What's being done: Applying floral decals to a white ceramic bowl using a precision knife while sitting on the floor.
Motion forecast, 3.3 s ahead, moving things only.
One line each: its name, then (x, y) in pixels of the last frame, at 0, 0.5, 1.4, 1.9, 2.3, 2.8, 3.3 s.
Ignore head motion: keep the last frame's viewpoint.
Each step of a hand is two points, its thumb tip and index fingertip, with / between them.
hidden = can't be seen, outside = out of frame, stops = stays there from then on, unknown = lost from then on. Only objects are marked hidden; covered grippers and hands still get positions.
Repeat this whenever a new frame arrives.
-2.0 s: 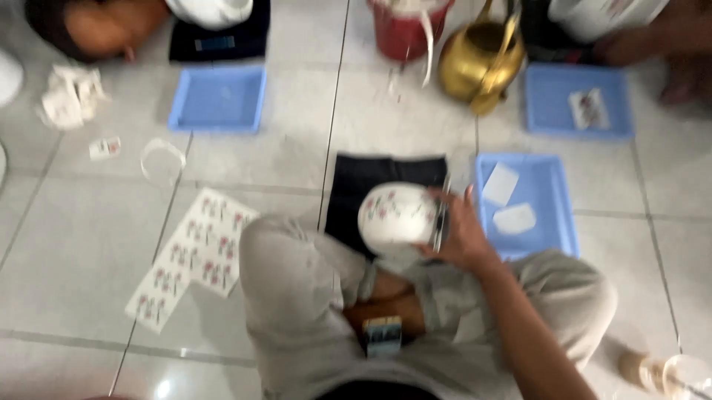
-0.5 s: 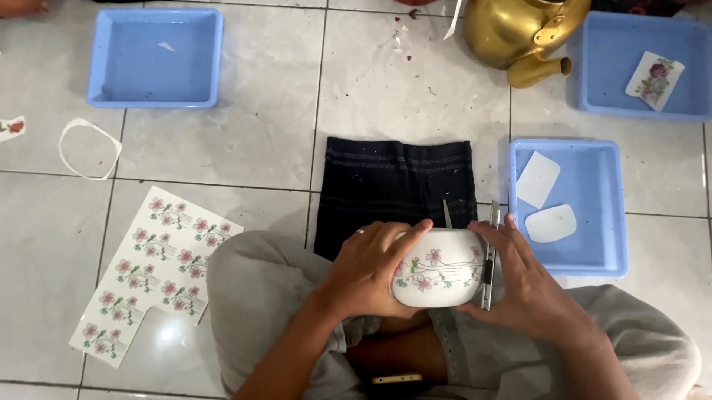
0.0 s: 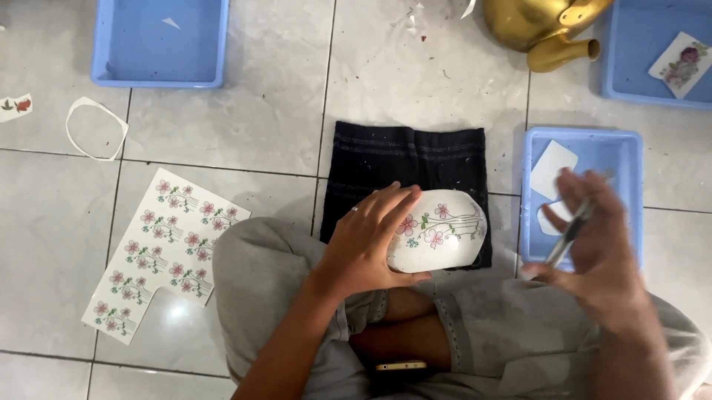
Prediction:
white ceramic bowl with floral decals: (437, 231) (434, 248) (432, 239) (430, 240) (426, 259) (411, 255) (414, 243)
silver precision knife: (571, 231) (590, 193) (520, 314) (501, 332) (625, 281) (590, 261) (572, 268)
left hand: (428, 271)/(415, 194) (425, 287)/(400, 205) (416, 274)/(415, 220) (406, 279)/(411, 210) (382, 287)/(420, 204) (374, 279)/(373, 201) (377, 263)/(392, 179)
right hand: (536, 277)/(580, 181) (567, 205)/(563, 208) (492, 291)/(505, 271) (464, 298)/(480, 295) (595, 252)/(603, 245) (577, 245)/(565, 234) (574, 285)/(576, 248)

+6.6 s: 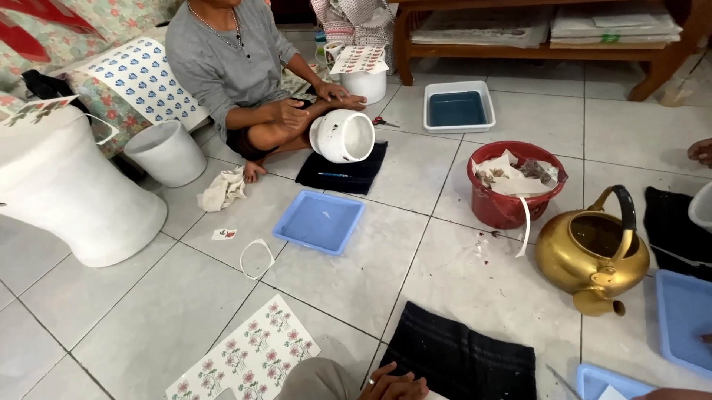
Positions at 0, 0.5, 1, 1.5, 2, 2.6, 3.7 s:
white ceramic bowl with floral decals: (435, 397) outside outside outside outside outside outside
silver precision knife: hidden hidden (549, 386) (576, 371) outside outside outside
left hand: (424, 383)/(424, 385) (422, 394)/(424, 386) (420, 390)/(427, 390) outside/(423, 385) outside/(421, 371) outside/(416, 361) outside/(431, 386)

